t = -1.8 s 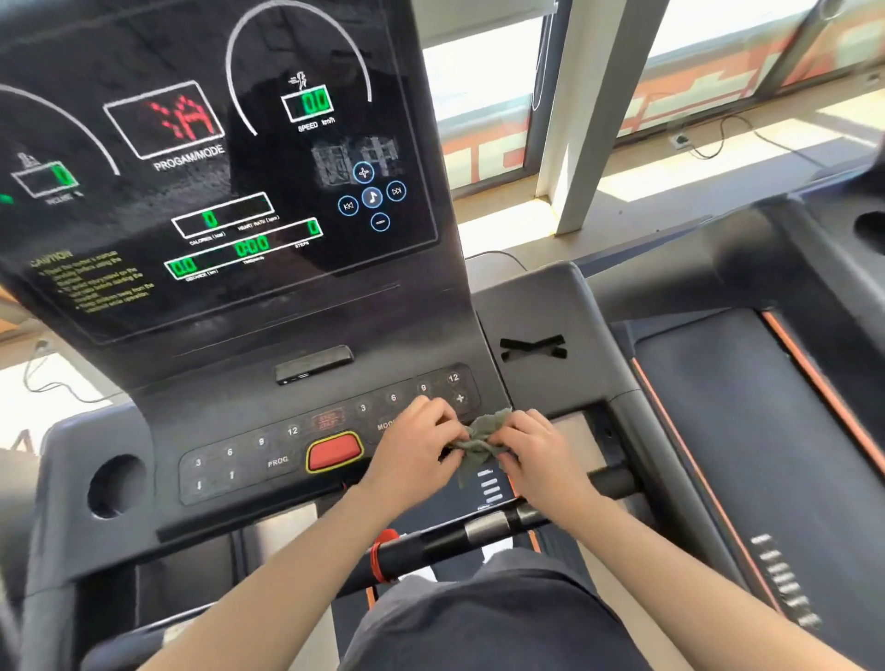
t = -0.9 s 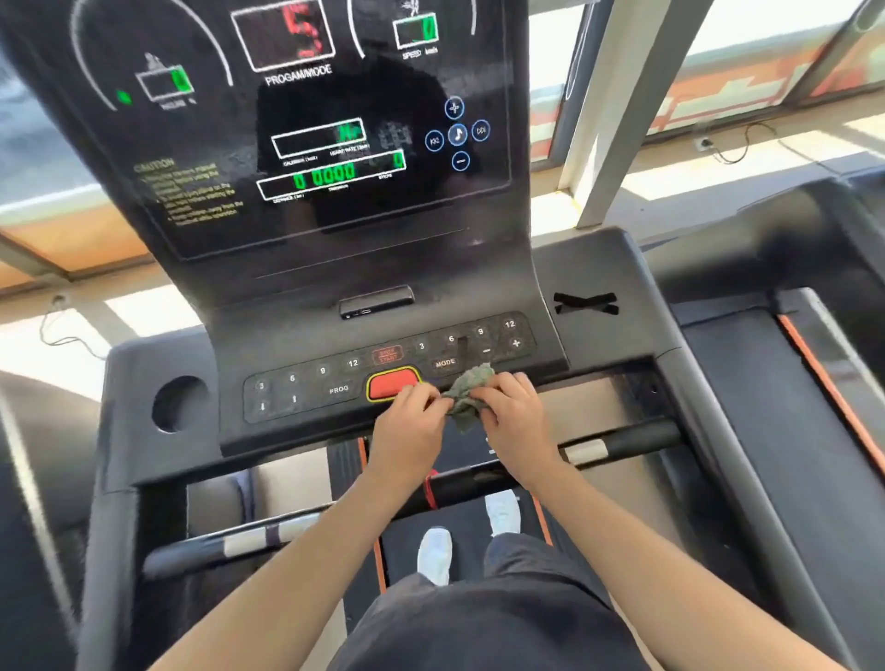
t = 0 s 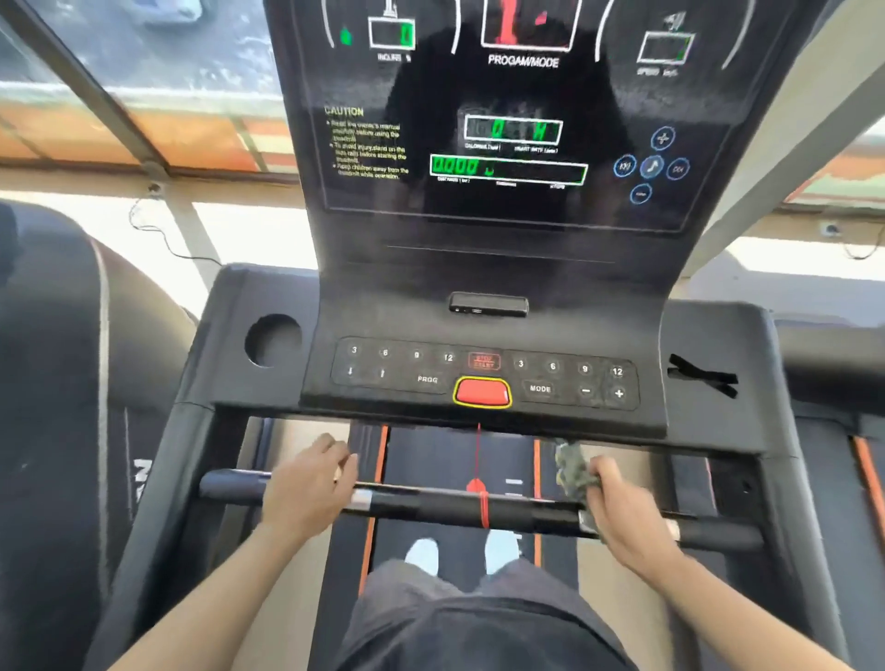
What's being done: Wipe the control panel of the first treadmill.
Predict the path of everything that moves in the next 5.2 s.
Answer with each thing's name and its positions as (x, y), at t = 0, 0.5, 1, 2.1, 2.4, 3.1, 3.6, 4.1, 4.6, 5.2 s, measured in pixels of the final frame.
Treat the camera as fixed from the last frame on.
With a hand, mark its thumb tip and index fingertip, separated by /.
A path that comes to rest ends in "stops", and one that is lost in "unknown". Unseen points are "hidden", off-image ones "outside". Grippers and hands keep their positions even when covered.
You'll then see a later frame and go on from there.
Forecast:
gray-green cleaning cloth: (574, 469) (557, 481) (555, 488) (617, 400) (587, 316) (561, 299) (590, 310) (578, 310) (591, 319) (540, 299)
left hand: (357, 458)/(347, 476) (356, 452)/(344, 479) (487, 438)/(497, 385) (470, 433)/(480, 397) (468, 422)/(481, 391) (474, 418)/(486, 395) (446, 335)/(450, 297) (474, 342)/(453, 290) (493, 384)/(445, 293) (493, 381)/(444, 292)
right hand: (598, 486)/(595, 481) (578, 488)/(564, 475) (570, 481)/(562, 480) (639, 391)/(633, 373) (591, 343)/(587, 310) (556, 348)/(552, 313) (596, 331)/(590, 320) (581, 342)/(577, 321) (594, 352)/(589, 327) (559, 328)/(541, 307)

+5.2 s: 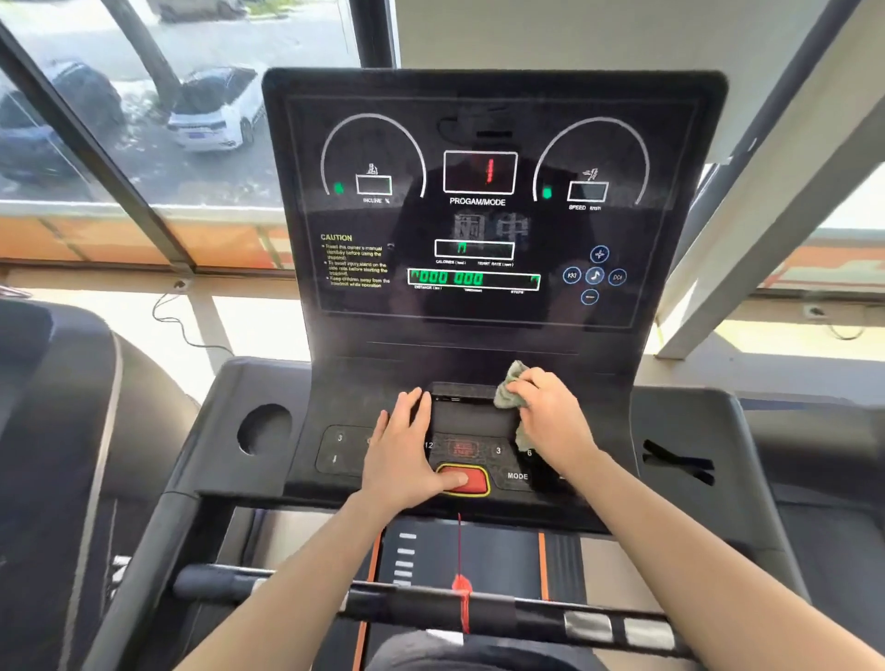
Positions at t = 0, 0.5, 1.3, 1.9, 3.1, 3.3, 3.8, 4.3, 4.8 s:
gray-green cleaning cloth: (512, 392) (481, 382) (563, 420) (592, 413) (343, 384) (380, 388) (358, 356) (384, 318) (403, 199)
left hand: (468, 473)/(422, 387) (467, 447)/(426, 391) (547, 429)/(559, 402) (556, 407)/(565, 409) (334, 405)/(326, 396) (370, 414)/(364, 395) (344, 370)/(343, 359) (380, 338)/(375, 314) (385, 221)/(387, 194)
right hand: (530, 419)/(512, 399) (495, 398)/(478, 383) (571, 428)/(556, 401) (599, 449)/(593, 416) (372, 409)/(370, 406) (422, 417)/(407, 407) (389, 380)/(388, 370) (425, 357)/(415, 348) (445, 226)/(433, 203)

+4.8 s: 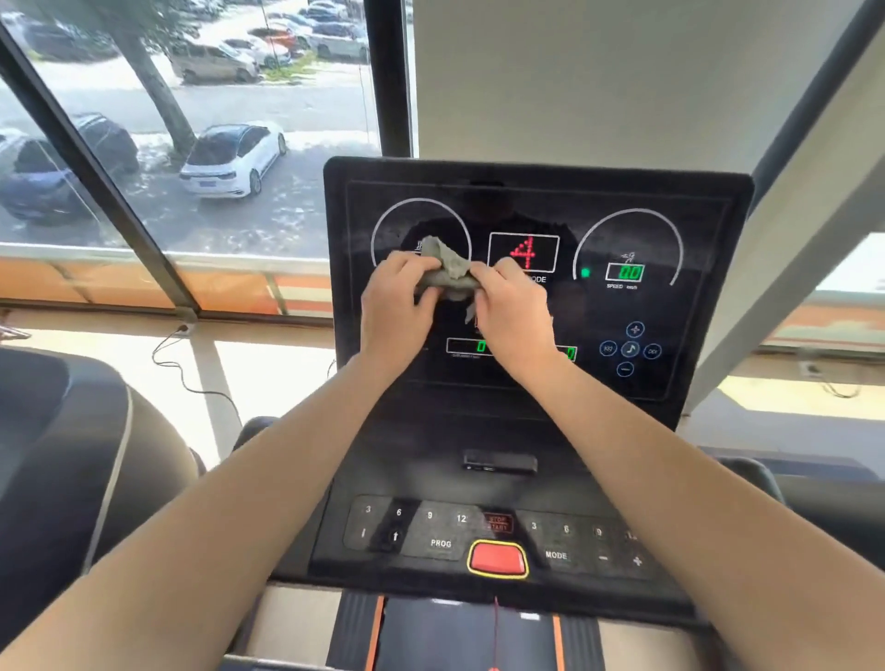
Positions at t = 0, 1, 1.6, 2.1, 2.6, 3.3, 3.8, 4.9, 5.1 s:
gray-green cleaning cloth: (449, 273) (534, 408) (638, 476) (533, 492) (409, 476) (406, 447) (376, 501) (416, 494) (422, 443)
left hand: (430, 292)/(434, 267) (515, 424)/(515, 408) (607, 488)/(602, 483) (524, 503)/(524, 494) (397, 486)/(397, 478) (393, 460)/(394, 450) (367, 516)/(368, 502) (404, 499)/(407, 488) (411, 453)/(413, 442)
right hand: (489, 299)/(478, 276) (565, 430)/(557, 423) (668, 502)/(651, 484) (559, 512)/(551, 505) (446, 503)/(434, 496) (445, 476)/(436, 467) (411, 519)/(405, 521) (449, 495)/(433, 491) (467, 471)/(456, 460)

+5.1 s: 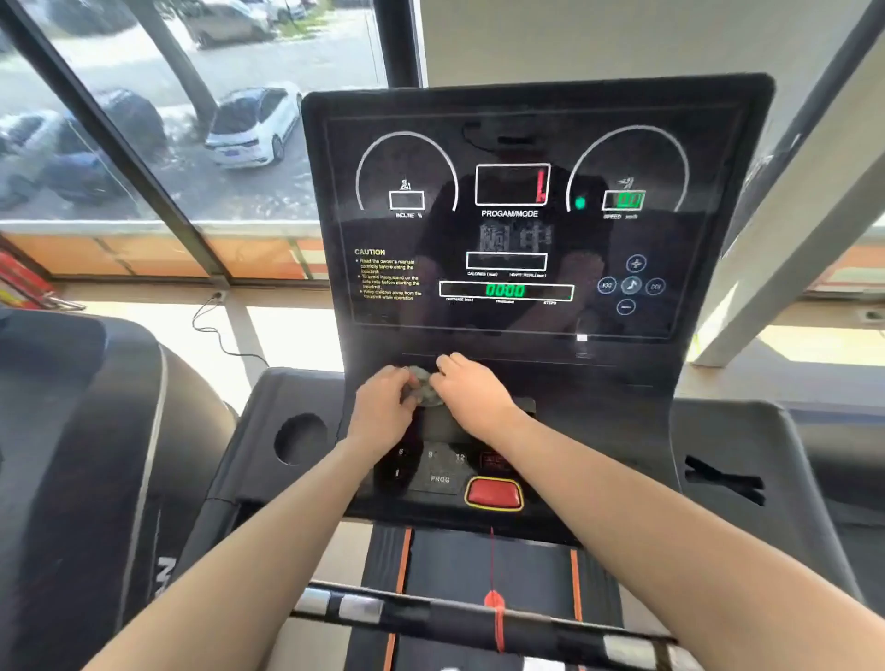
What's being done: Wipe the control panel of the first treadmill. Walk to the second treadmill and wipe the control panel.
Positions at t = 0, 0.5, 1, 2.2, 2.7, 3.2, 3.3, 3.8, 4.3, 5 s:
gray-green cleaning cloth: (422, 387) (522, 385) (638, 437) (403, 423) (376, 460) (402, 455) (408, 434) (417, 505) outside hidden
left hand: (411, 397)/(414, 386) (508, 392)/(509, 387) (627, 441)/(622, 441) (389, 429)/(392, 422) (356, 470)/(360, 463) (383, 467)/(387, 458) (390, 444)/(394, 438) (401, 506)/(409, 503) outside unknown
right hand: (467, 413)/(454, 403) (562, 412)/(554, 404) (667, 463)/(653, 451) (428, 437)/(429, 441) (404, 473)/(394, 466) (432, 479)/(421, 471) (439, 455)/(429, 449) (433, 536)/(432, 526) outside unknown

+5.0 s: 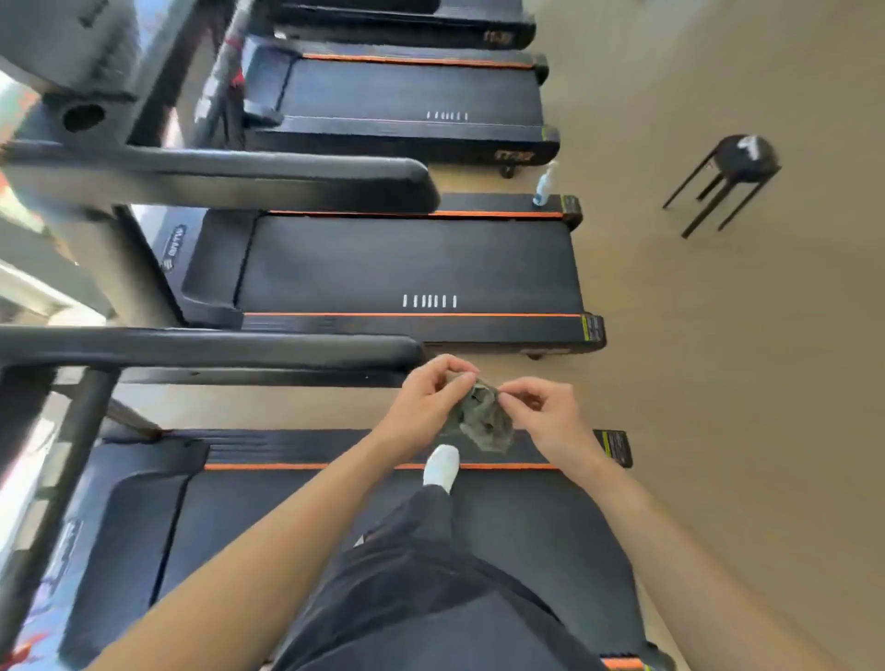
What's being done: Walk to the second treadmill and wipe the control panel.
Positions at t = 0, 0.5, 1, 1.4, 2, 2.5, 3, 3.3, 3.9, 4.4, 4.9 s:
gray-green cleaning cloth: (481, 412) (527, 242) (517, 122) (500, 79) (410, 15) outside outside outside outside outside outside
left hand: (471, 380)/(475, 384) (501, 232)/(505, 232) (489, 124)/(485, 129) (483, 74)/(479, 93) outside/(382, 7) outside outside outside outside outside outside
right hand: (502, 399)/(494, 398) (553, 248)/(549, 228) (538, 102)/(533, 100) (517, 59)/(519, 73) outside outside outside outside outside outside outside

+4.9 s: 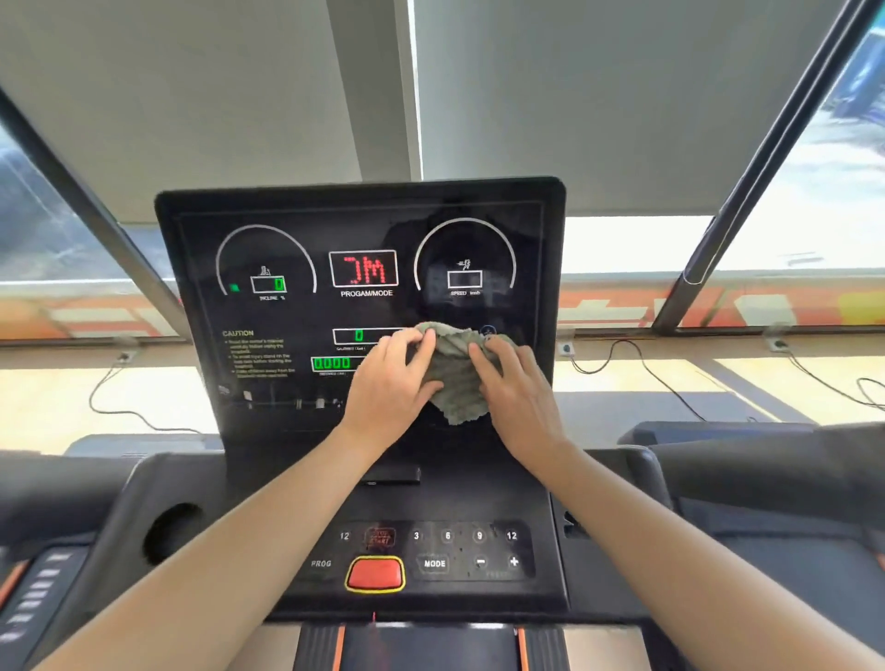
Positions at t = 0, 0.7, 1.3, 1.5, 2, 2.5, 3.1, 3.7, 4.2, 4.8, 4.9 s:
gray-green cleaning cloth: (456, 371) (432, 291) (398, 295) (390, 360) (376, 350) (338, 243) (339, 381) (309, 297) (252, 285) (271, 394) (269, 380)
left hand: (433, 379)/(421, 331) (408, 300)/(386, 248) (363, 293)/(367, 253) (348, 355)/(365, 333) (352, 367)/(328, 323) (304, 252)/(268, 205) (314, 409)/(304, 374) (309, 322)/(285, 266) (258, 309)/(228, 255) (261, 418)/(255, 377) (257, 400)/(251, 359)
right hand: (496, 385)/(484, 345) (460, 301)/(467, 248) (438, 315)/(431, 266) (431, 379)/(404, 346) (390, 359)/(389, 315) (354, 265)/(350, 195) (363, 407)/(332, 358) (330, 321)/(310, 263) (274, 312)/(257, 250) (311, 425)/(281, 379) (304, 411)/(279, 363)

